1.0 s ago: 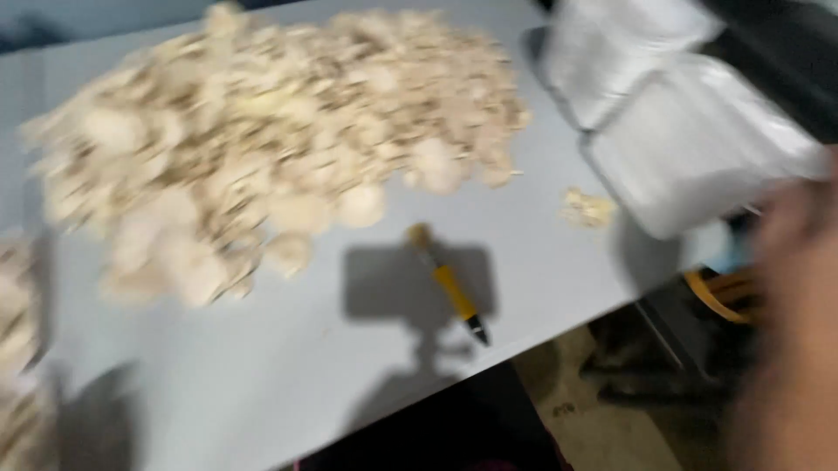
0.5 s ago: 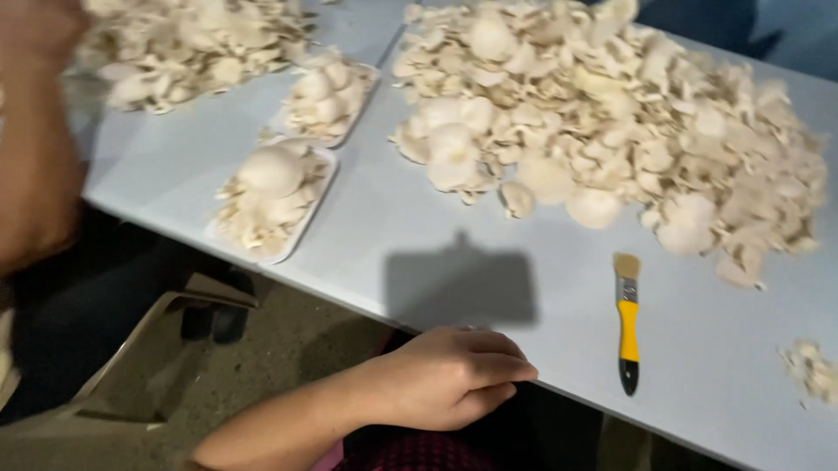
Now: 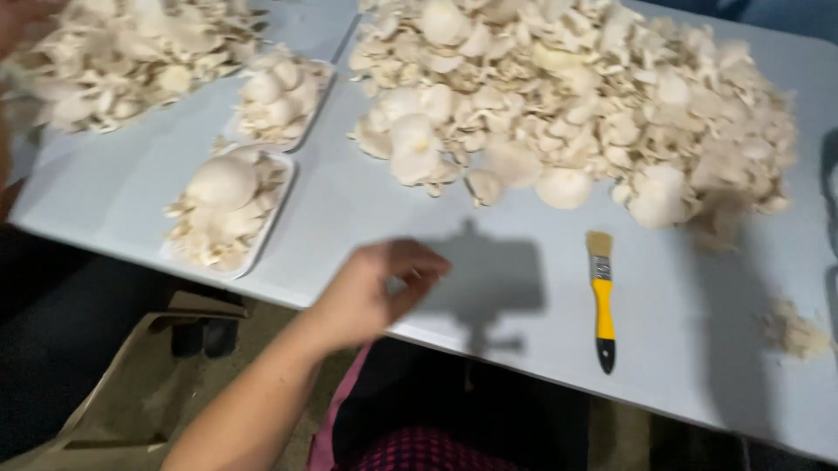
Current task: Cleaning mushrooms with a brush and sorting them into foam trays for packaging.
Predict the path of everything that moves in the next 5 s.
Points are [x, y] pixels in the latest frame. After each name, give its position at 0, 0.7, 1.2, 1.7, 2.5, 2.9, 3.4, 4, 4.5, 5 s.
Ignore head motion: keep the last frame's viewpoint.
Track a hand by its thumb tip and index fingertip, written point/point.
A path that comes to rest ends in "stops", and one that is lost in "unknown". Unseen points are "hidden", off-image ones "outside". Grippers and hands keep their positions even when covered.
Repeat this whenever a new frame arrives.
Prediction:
yellow-handled brush: [602, 301] [600, 293] [646, 200] [608, 156] [598, 171] [637, 163] [644, 162] [632, 166] [615, 172] [589, 168]
small oyster mushroom: hidden hidden [496, 111] [515, 150] [509, 153] [519, 157] [515, 233] [504, 246] stops
left hand: [428, 279]/[449, 266] [446, 147]/[460, 147] [494, 127]/[501, 104] [509, 165]/[518, 147] [506, 156]/[521, 135] [504, 159]/[514, 141] [514, 219]/[529, 229] [464, 151]/[491, 153] [453, 149]/[463, 153] [503, 156]/[506, 134]

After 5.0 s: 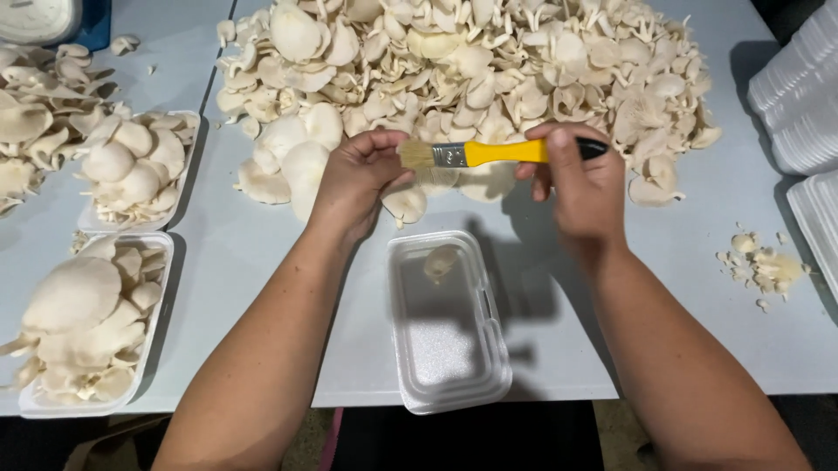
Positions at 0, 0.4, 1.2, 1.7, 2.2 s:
yellow-handled brush: [500, 153] [502, 155] [521, 143] [534, 141] [526, 146]
small oyster mushroom: [405, 156] [406, 159] [410, 159] [470, 278] [463, 277]
left hand: [409, 163]/[406, 137] [404, 158]/[407, 140] [405, 164]/[410, 145] [464, 264]/[480, 270] [380, 156]/[392, 152]
right hand: [564, 129]/[535, 135] [557, 135]/[529, 140] [582, 119]/[552, 130] [585, 116]/[557, 130] [558, 138]/[547, 135]

